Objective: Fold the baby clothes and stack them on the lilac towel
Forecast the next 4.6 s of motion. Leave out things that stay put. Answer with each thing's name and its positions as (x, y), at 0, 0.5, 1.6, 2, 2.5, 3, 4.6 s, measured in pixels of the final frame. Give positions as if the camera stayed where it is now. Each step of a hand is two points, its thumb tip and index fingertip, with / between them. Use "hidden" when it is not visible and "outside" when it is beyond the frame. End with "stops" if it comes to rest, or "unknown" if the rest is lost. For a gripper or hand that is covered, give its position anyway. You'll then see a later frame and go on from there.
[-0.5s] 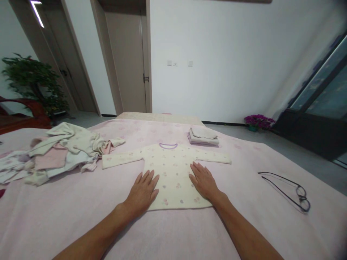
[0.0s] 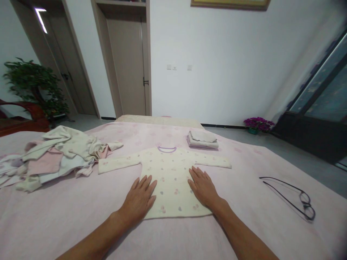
left hand: (153, 196)/(157, 182) (154, 170)/(155, 163) (152, 164)/(151, 157) (152, 164)/(151, 157) (152, 164)/(151, 157) (152, 164)/(151, 157) (114, 159)/(109, 158)
right hand: (190, 180)/(190, 170) (188, 179)/(188, 170) (186, 154)/(185, 151) (185, 151)/(185, 152) (193, 146)/(191, 148) (195, 148)/(195, 144) (190, 153)/(187, 151)

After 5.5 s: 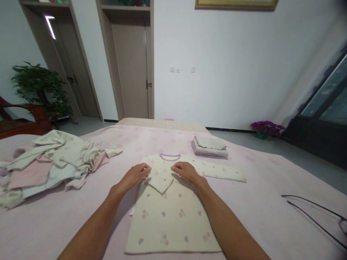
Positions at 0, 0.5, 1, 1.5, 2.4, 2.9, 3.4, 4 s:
cream patterned baby shirt: (172, 199) (173, 200) (185, 200) (184, 184) (183, 193) stops
left hand: (150, 168)/(150, 171) (140, 206)/(134, 208) (157, 218)/(162, 209) (164, 163)/(164, 162) (160, 158)/(159, 157) (164, 161)/(165, 157) (168, 167)/(164, 158) (168, 167)/(164, 158)
right hand: (173, 167)/(175, 170) (168, 167)/(169, 168) (193, 140)/(193, 142) (168, 196)/(164, 198) (157, 228)/(157, 223) (157, 233)/(157, 225) (157, 235)/(156, 230) (157, 235)/(155, 229)

